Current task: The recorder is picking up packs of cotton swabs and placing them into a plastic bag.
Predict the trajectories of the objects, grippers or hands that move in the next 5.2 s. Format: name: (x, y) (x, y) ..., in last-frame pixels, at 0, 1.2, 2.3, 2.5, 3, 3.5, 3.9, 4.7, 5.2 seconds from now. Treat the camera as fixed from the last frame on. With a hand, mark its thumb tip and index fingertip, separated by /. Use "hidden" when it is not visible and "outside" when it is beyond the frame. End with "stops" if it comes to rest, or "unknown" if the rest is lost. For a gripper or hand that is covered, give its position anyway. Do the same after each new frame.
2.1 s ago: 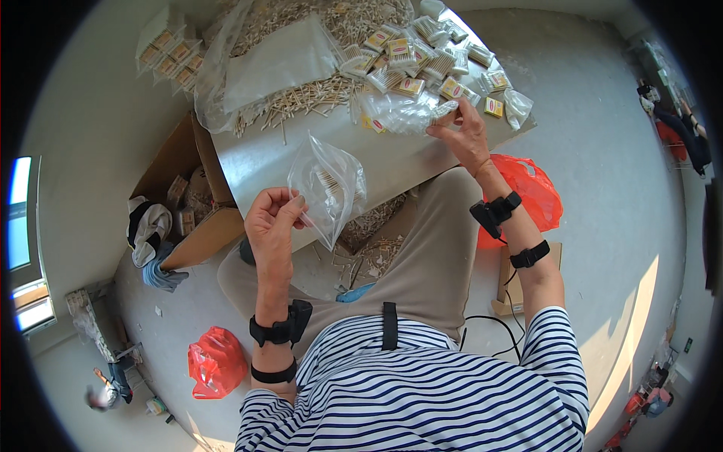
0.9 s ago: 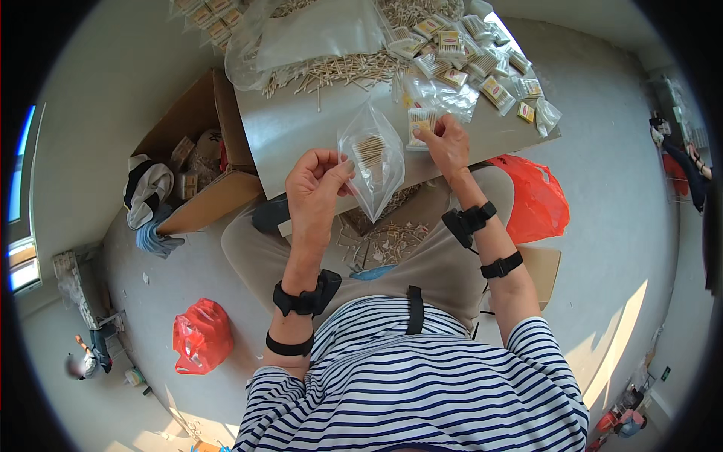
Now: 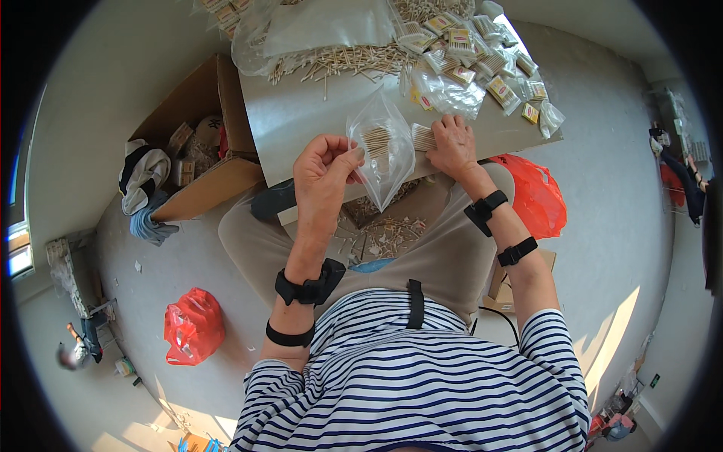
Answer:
clear plastic zip bag: (381, 147) (355, 159) (377, 140) (404, 146) (409, 150) (417, 149) (419, 145) (406, 139) (403, 140)
pack of cotton swabs: (424, 138) (377, 140) hidden hidden hidden hidden hidden hidden hidden
left hand: (358, 150)/(357, 147) (339, 139)/(344, 138) (401, 138)/(391, 134) (365, 159)/(359, 155) (361, 159)/(358, 157) (364, 156)/(362, 151) (370, 154)/(370, 124) (364, 161)/(361, 127) (348, 183)/(340, 148)
right hand: (436, 149)/(436, 132) (401, 141)/(397, 132) (395, 159)/(379, 151) (405, 138)/(396, 135) (395, 144)/(395, 139) (401, 140)/(403, 134) (398, 134)/(396, 126) (498, 105)/(490, 93) (500, 103)/(509, 99)

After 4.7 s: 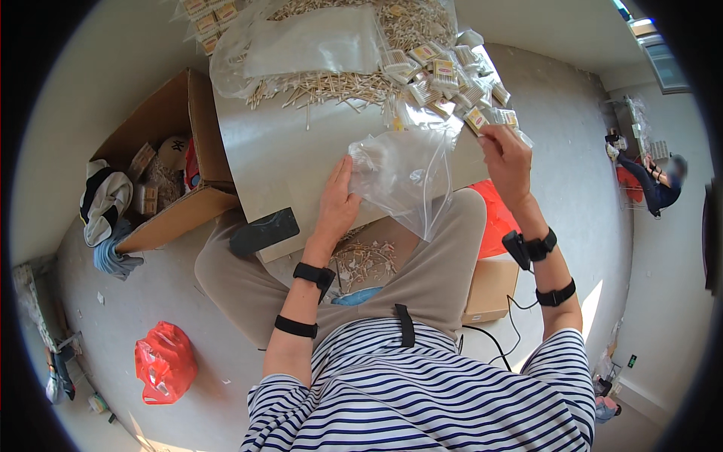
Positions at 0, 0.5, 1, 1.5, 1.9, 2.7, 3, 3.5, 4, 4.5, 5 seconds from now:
clear plastic zip bag: (401, 175) (399, 177) (399, 177) (399, 177) (399, 177) (376, 166) (374, 172) (379, 173) (374, 166) (376, 177) (379, 188)
pack of cotton swabs: (477, 121) (473, 133) (473, 153) (482, 145) (450, 175) (397, 175) (381, 175) (379, 168) (374, 157) hidden hidden
left hand: (352, 193)/(349, 158) (338, 217)/(330, 181) (354, 224)/(348, 195) (405, 213)/(383, 206) (430, 207)/(408, 203) (404, 183)/(397, 177) (410, 184)/(397, 174) (410, 212)/(403, 225) (377, 205)/(387, 214) (404, 207)/(412, 216) (402, 210)/(409, 222)
right hand: (487, 144)/(480, 131) (477, 133)/(485, 129) (468, 159)/(478, 155) (473, 159)/(480, 153) (453, 196)/(467, 187) (428, 185)/(416, 182) (407, 190)/(404, 184) (393, 185)/(397, 175) (382, 178)/(396, 178) (393, 180)/(390, 169) (398, 196)/(391, 187)

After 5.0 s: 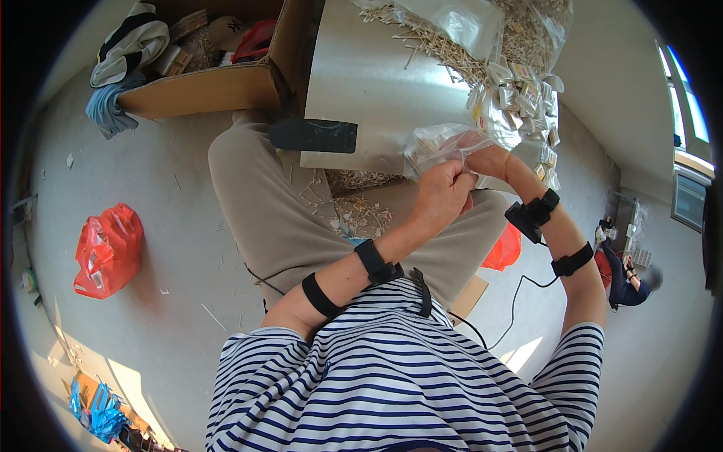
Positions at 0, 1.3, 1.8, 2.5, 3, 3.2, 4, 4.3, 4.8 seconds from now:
clear plastic zip bag: (443, 150) (453, 134) (446, 121) (426, 128) (479, 111) (456, 111) (431, 97) (429, 101) (449, 105)
left hand: (473, 177)/(471, 190) (487, 200)/(483, 213) (365, 80)/(369, 77) (398, 78)/(405, 76) (472, 137)/(473, 138) (413, 101)/(414, 105) (398, 107)/(396, 101) (391, 115)/(399, 106) (405, 121)/(417, 113)
right hand: (453, 166)/(449, 156) (421, 133)/(410, 117) (515, 124)/(505, 109) (425, 111)/(433, 95) (475, 130)/(451, 165) (471, 129)/(441, 152) (453, 112)/(434, 124) (460, 110)/(440, 125) (492, 114)/(477, 132)

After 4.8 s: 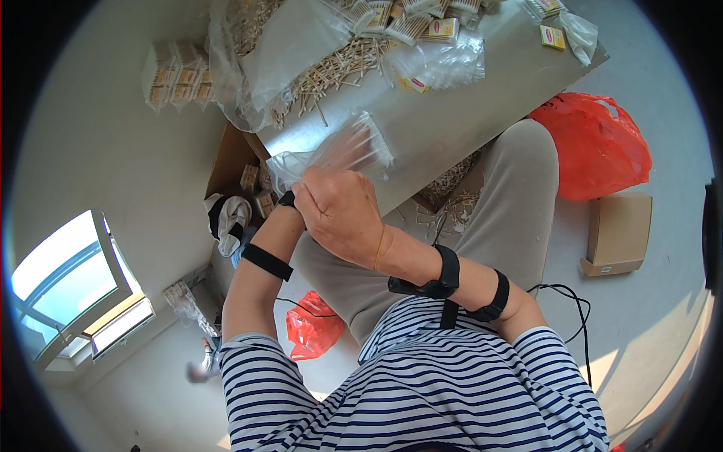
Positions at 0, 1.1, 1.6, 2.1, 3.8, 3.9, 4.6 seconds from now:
clear plastic zip bag: (333, 156) (355, 163) (346, 157) (382, 127) (327, 165) stops
pack of cotton swabs: outside outside outside outside outside outside (306, 55)
left hand: (369, 159)/(371, 143) (343, 183)/(356, 159) (306, 161)/(322, 139) (379, 163)/(367, 151) (316, 201)/(316, 209) (319, 202)/(316, 210) (328, 189)/(327, 196)
right hand: (297, 185)/(318, 198) (375, 142)/(384, 111) (365, 117)/(367, 91) (380, 151)/(384, 150) (432, 24)/(415, 17) (431, 23)/(412, 17) (319, 45)/(309, 38)

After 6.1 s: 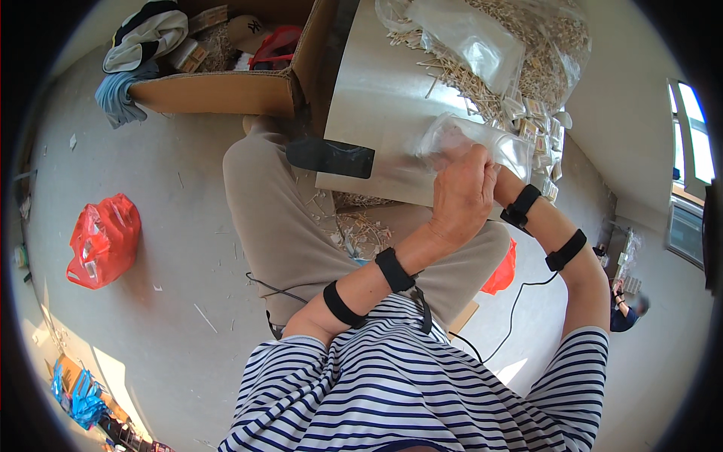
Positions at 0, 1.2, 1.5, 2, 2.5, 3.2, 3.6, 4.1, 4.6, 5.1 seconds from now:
clear plastic zip bag: (469, 145) (499, 159) (499, 161) (502, 155) (493, 156) (482, 154) (476, 143) (481, 148) (479, 160) (476, 161)
pack of cotton swabs: hidden (521, 128) (510, 144) (467, 180) (470, 181) (503, 137) hidden hidden hidden hidden
left hand: (491, 165)/(483, 168) (480, 177)/(474, 183) (475, 173)/(470, 178) (486, 164)/(474, 162) (484, 159)/(470, 164) (478, 146)/(468, 157) (489, 155)/(477, 161) (501, 175)/(490, 180) (436, 142)/(431, 137) (436, 158)/(432, 137)
right hand: (452, 180)/(445, 162) (517, 131)/(529, 138) (509, 153)/(515, 152) (460, 192)/(475, 186) (482, 180)/(497, 180) (499, 165)/(508, 137) (464, 162)/(462, 153) (448, 150)/(442, 140) (453, 147)/(453, 137) (452, 139)/(454, 128)

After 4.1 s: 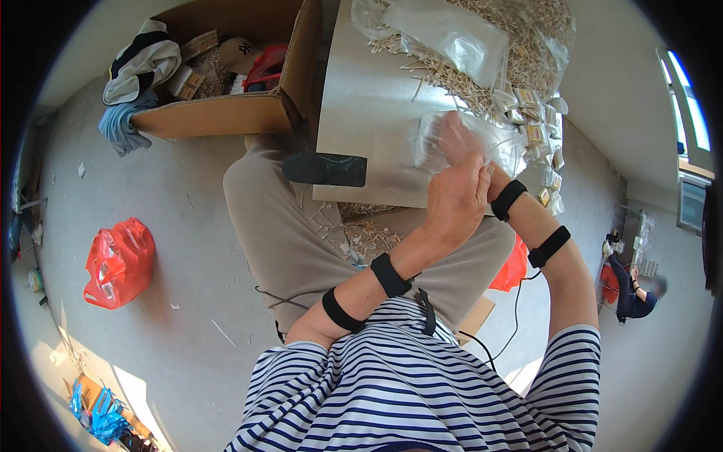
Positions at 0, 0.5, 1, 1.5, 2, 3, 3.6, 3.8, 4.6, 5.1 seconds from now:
clear plastic zip bag: (469, 145) (470, 156) (468, 158) (465, 159) (467, 158) (466, 139) (473, 137) (481, 140) (474, 149) (477, 148)
pack of cotton swabs: hidden hidden hidden hidden hidden hidden hidden hidden (509, 126) (470, 185)
left hand: (488, 169)/(477, 175) (424, 144)/(419, 139) (427, 159)/(421, 140) (425, 151)/(416, 141) (427, 155)/(417, 139) (491, 165)/(481, 166) (488, 161)/(479, 161) (475, 158)/(467, 157) (460, 167)/(452, 165) (463, 165)/(455, 164)
right hand: (440, 150)/(433, 141) (443, 147)/(442, 137) (442, 139)/(443, 128) (438, 140)/(440, 129) (441, 142)/(439, 131) (448, 147)/(443, 134) (456, 163)/(451, 165) (528, 129)/(518, 124) (518, 140)/(518, 142) (462, 195)/(477, 176)

